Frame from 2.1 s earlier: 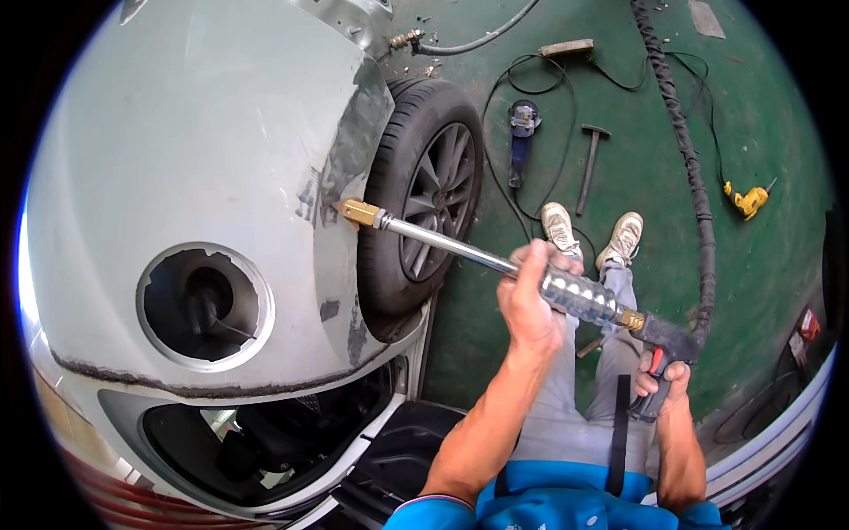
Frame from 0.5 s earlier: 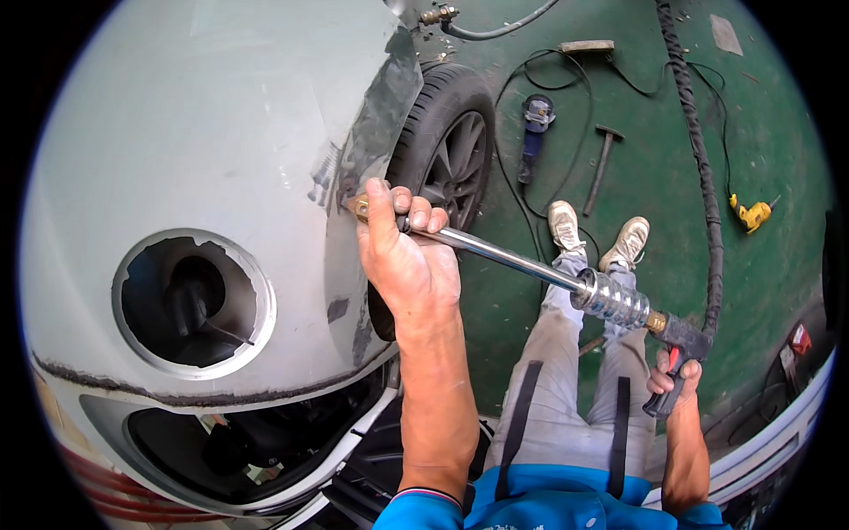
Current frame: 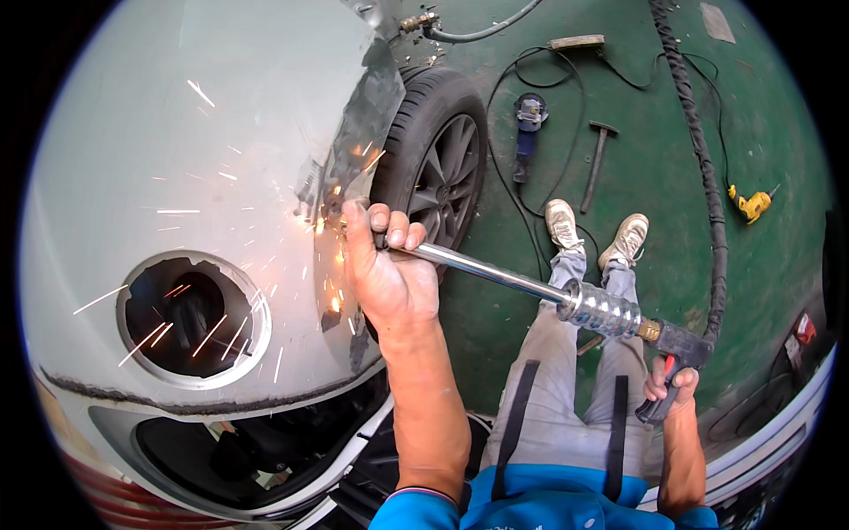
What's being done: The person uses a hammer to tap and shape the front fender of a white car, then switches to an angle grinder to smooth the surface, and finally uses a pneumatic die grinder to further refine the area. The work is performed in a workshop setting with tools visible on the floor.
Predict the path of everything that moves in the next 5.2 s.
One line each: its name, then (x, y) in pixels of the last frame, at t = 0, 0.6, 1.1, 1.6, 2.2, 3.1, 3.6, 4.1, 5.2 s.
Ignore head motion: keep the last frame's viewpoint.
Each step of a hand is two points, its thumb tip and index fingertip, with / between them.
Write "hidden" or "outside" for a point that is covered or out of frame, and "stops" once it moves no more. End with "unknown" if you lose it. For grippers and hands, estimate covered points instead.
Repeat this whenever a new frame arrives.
chrome slide hammer with brass tip: (557, 295) (512, 280) (557, 292) (567, 264) (593, 231) (680, 233) (712, 189) (736, 187) (694, 220)
black welding gun with red trigger: (681, 348) (682, 342) (685, 341) (680, 351) (676, 384) (704, 438) (755, 379) (791, 338) (761, 335)
left hand: (343, 208)/(362, 203) (553, 259)/(569, 256) (322, 210)/(351, 219) (426, 323)/(404, 268) (352, 266)/(357, 191) (389, 188)/(388, 140) (384, 191)/(374, 148) (363, 195)/(352, 156) (518, 257)/(490, 221)
right hand: (682, 379)/(660, 374) (684, 373)/(659, 363) (686, 374)/(661, 346) (685, 379)/(661, 347) (669, 411)/(652, 364) (700, 463)/(693, 424) (756, 408)/(741, 360) (795, 365)/(779, 327) (764, 360)/(747, 328)

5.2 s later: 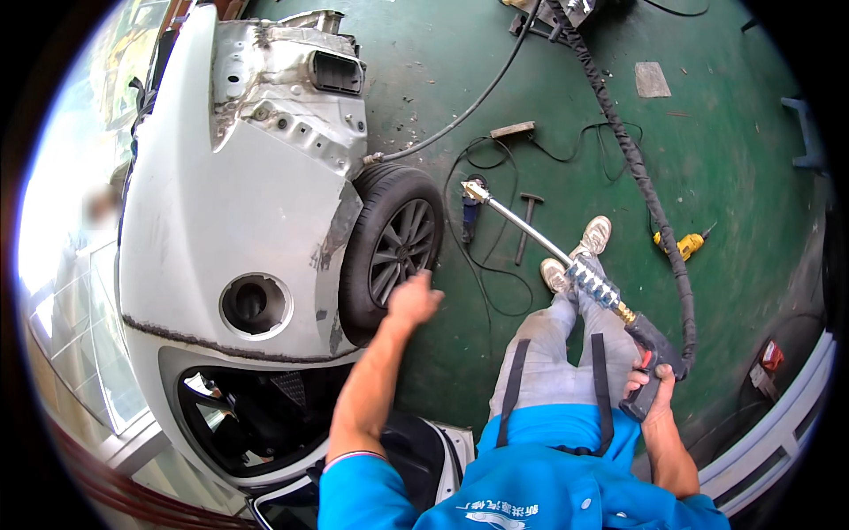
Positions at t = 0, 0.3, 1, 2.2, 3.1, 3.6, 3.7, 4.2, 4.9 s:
chrome slide hammer with brass tip: (565, 260) (547, 267) (457, 276) (436, 276) (435, 284) (450, 271) (447, 268) stops
black welding gun with red trigger: (655, 346) (651, 346) (580, 328) (548, 338) (545, 337) (547, 321) (547, 320) (538, 314) (546, 311)
left hand: (438, 294)/(424, 273) (522, 286)/(530, 278) (440, 255)/(452, 259) (437, 265)/(444, 265) (333, 236)/(349, 231) (357, 216)/(366, 219) (353, 214)/(363, 216) (352, 213)/(363, 214) (450, 243)/(457, 244)
right hand: (659, 367)/(641, 342) (658, 366)/(638, 340) (584, 350)/(568, 338) (552, 362)/(534, 351) (554, 369)/(535, 361) (562, 351)/(542, 344) (559, 350)/(541, 335) (554, 343)/(536, 339) (562, 342)/(540, 338)

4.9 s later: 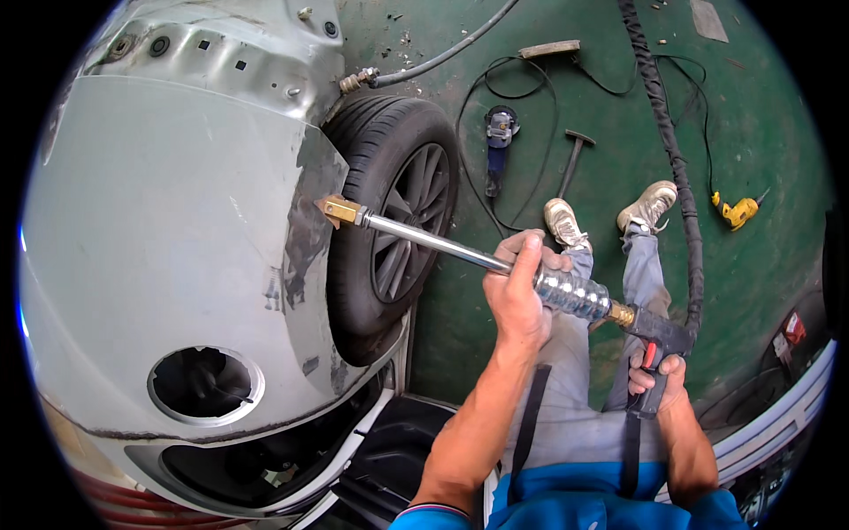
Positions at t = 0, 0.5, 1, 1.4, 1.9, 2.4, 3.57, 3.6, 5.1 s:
chrome slide hammer with brass tip: (501, 266) (518, 271) (499, 274) (538, 287) (541, 235) (308, 121) outside outside hidden
black welding gun with red trigger: (659, 333) (663, 327) (674, 309) (725, 296) (801, 322) hidden hidden hidden hidden
left hand: (528, 237)/(535, 235) (326, 202)/(349, 195) (327, 199)/(341, 201) (344, 213)/(376, 216) (668, 254)/(679, 392) unknown
right hand: (669, 368)/(638, 361) (670, 363)/(644, 344) (685, 344)/(649, 346) (728, 333)/(694, 336) (790, 370)/(783, 353) unknown

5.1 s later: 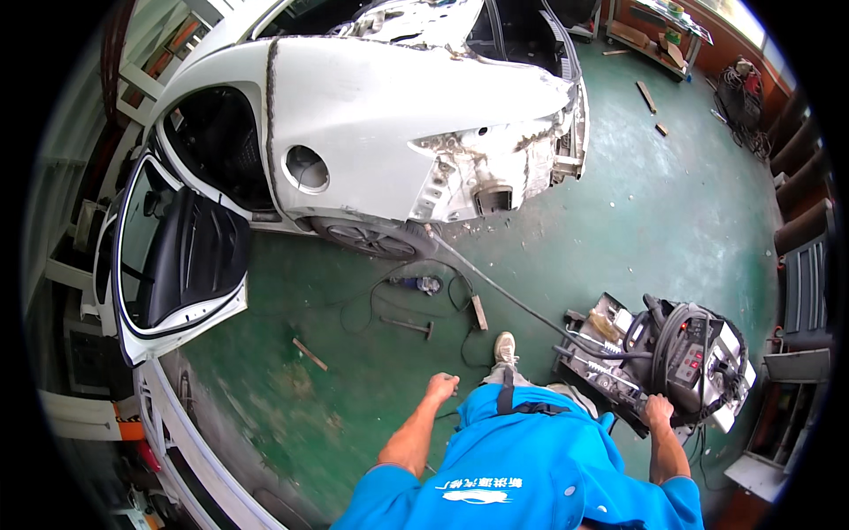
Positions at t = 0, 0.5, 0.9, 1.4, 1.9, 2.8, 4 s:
yellowish plastic bottle: (604, 327) (604, 327) (604, 327) (604, 327) (604, 327) (560, 303) (362, 272)
left hand: (456, 377)/(454, 382) (444, 387)/(444, 387) (422, 483)/(420, 485) (376, 399)/(378, 398) (329, 440)/(326, 443) (362, 411)/(360, 412) (368, 296)/(364, 292)
right hand: (647, 406)/(649, 406) (593, 408)/(599, 400) (577, 434)/(577, 436) (535, 439)/(537, 439) (527, 391)/(532, 392) (567, 318)/(568, 309) (413, 300)/(419, 299)

